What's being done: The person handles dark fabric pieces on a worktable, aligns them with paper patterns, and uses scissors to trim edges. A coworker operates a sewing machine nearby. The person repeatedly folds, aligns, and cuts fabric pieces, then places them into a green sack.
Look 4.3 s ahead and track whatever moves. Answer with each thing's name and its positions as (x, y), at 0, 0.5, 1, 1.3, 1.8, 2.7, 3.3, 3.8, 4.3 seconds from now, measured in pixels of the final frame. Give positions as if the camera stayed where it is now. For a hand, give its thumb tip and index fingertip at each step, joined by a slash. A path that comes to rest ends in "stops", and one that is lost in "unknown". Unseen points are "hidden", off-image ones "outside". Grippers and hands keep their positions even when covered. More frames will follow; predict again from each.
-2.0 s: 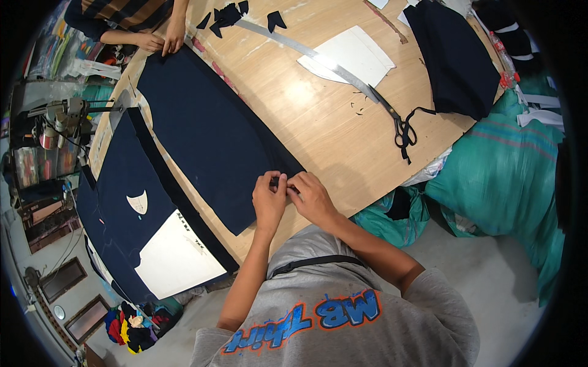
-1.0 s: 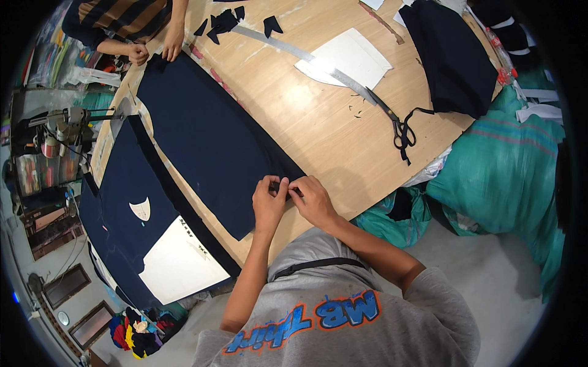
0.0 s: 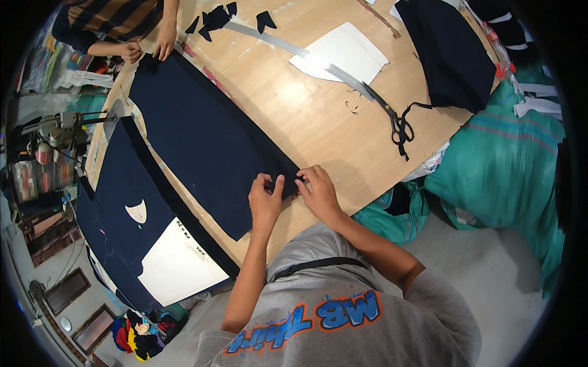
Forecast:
left hand: (282, 177)/(271, 182) (281, 178)/(271, 184) (284, 178)/(269, 183) (281, 179)/(267, 184) (279, 182)/(265, 188) (279, 181)/(266, 188) (280, 181)/(266, 188) (280, 181)/(267, 186) (269, 181)/(246, 180)
right hand: (299, 181)/(301, 176) (298, 185)/(299, 182) (292, 190)/(293, 183) (300, 184)/(303, 177) (295, 189)/(298, 183) (294, 190)/(296, 183) (295, 190)/(296, 185) (294, 188)/(298, 179) (274, 196)/(278, 184)

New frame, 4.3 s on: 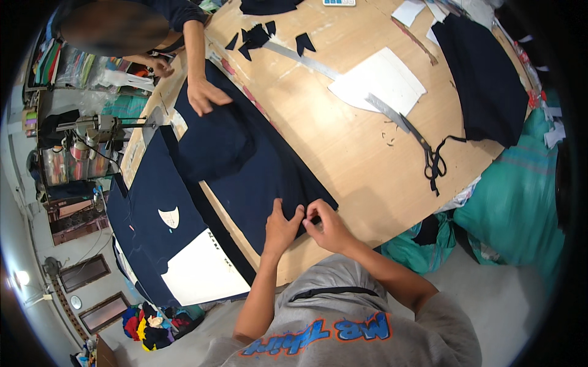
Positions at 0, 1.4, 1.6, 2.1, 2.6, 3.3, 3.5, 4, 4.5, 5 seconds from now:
navy fabric panel stack: (250, 170) (237, 167) (233, 168) (254, 205) (246, 199) (241, 197) (240, 199) (258, 197) (262, 199) (260, 190)
left hand: (302, 207)/(280, 202) (192, 149)/(200, 152) (185, 148)/(198, 150) (224, 219)/(238, 211) (210, 206)/(224, 196) (221, 213)/(231, 208) (221, 217)/(231, 210) (253, 227)/(262, 220) (258, 236)/(264, 234) (238, 145)/(223, 133)
right hand: (305, 222)/(310, 211) (233, 135)/(253, 117) (223, 129)/(240, 115) (279, 197)/(287, 179) (266, 167)/(277, 158) (273, 166)/(263, 171) (273, 167)/(271, 165) (290, 186)/(308, 177) (301, 200)/(309, 184) (305, 202)/(316, 186)

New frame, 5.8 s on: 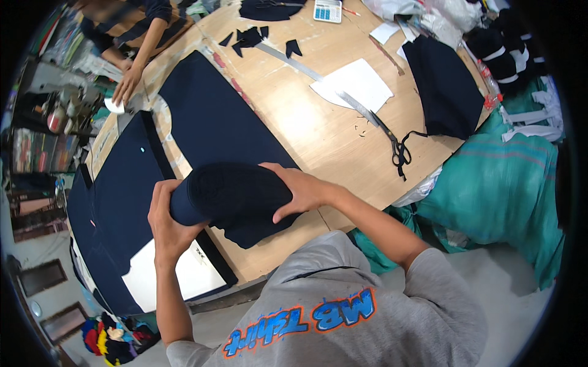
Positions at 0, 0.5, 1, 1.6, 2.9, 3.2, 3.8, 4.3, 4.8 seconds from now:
navy fabric panel stack: (234, 197) (265, 269) (350, 143) (333, 130) (345, 140) stops
bunch of small navy fabric scraps: (248, 38) (248, 38) (248, 38) (248, 38) (240, 40) (234, 36) (244, 33) (454, 200) (407, 237)
left hand: (208, 215)/(185, 186) (238, 283)/(199, 265) (346, 96)/(308, 74) (313, 112)/(287, 95) (340, 110)/(326, 97) (342, 114)/(331, 103) (338, 106)/(326, 93) (328, 111)/(320, 94) (329, 200)/(320, 178)
right hand: (276, 215)/(264, 164) (322, 264)/(322, 228) (382, 143)/(375, 132) (389, 136)/(387, 125) (230, 54)/(233, 36) (229, 57)/(223, 42) (241, 39)/(242, 35) (465, 184)/(460, 183) (419, 232)/(417, 236)

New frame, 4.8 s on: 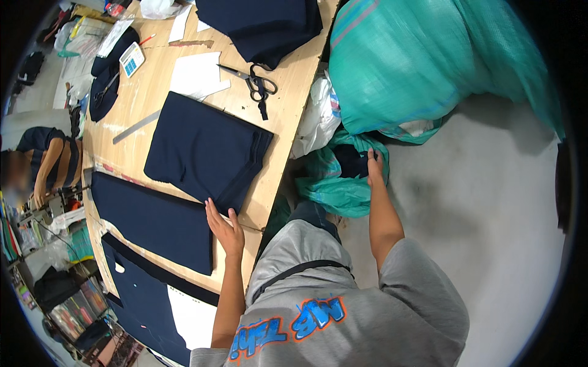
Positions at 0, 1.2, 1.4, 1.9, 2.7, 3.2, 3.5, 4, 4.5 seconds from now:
navy fabric panel stack: (156, 218) (159, 207) (160, 197) (161, 202) (164, 203) (192, 275) (190, 236) (188, 221) (201, 234)
left hand: (230, 209)/(209, 200) (191, 255)/(180, 254) (198, 247)/(183, 251) (195, 244)/(198, 241) (196, 260)/(201, 252) (197, 334)/(196, 323) (138, 288)/(148, 271) (187, 265)/(180, 264) (193, 284)/(206, 273)
right hand: (371, 149)/(376, 151) (322, 176)/(318, 172) (320, 198)/(317, 194) (212, 211)/(208, 203) (198, 214)/(205, 192) (210, 296)/(214, 292) (131, 221)/(149, 222) (197, 232)/(203, 203) (203, 245)/(214, 215)

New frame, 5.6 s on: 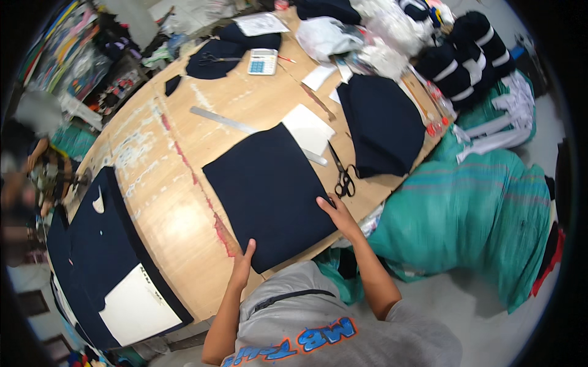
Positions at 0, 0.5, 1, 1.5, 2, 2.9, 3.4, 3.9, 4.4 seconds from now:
navy fabric panel stack: (271, 195) (267, 203) (224, 204) (228, 202) (240, 203) (216, 208) (216, 208) (232, 214) (231, 213)
small light blue tailor's chalk: (101, 233) (101, 233) (101, 233) (101, 233) (101, 233) (124, 209) (227, 152) (223, 140) (258, 122)
left hand: (252, 240)/(246, 236) (243, 241)/(234, 239) (197, 229)/(177, 224) (201, 245)/(182, 245) (107, 241)/(106, 243) (126, 212)/(126, 211) (215, 173)/(206, 164) (225, 151)/(219, 149) (224, 150)/(217, 151)
right hand: (320, 198)/(322, 194) (314, 201)/(319, 187) (260, 262)/(258, 257) (260, 184)/(271, 164) (270, 185)/(281, 172) (246, 169)/(245, 162) (230, 159)/(228, 156) (228, 140)/(230, 138) (259, 124)/(261, 124)

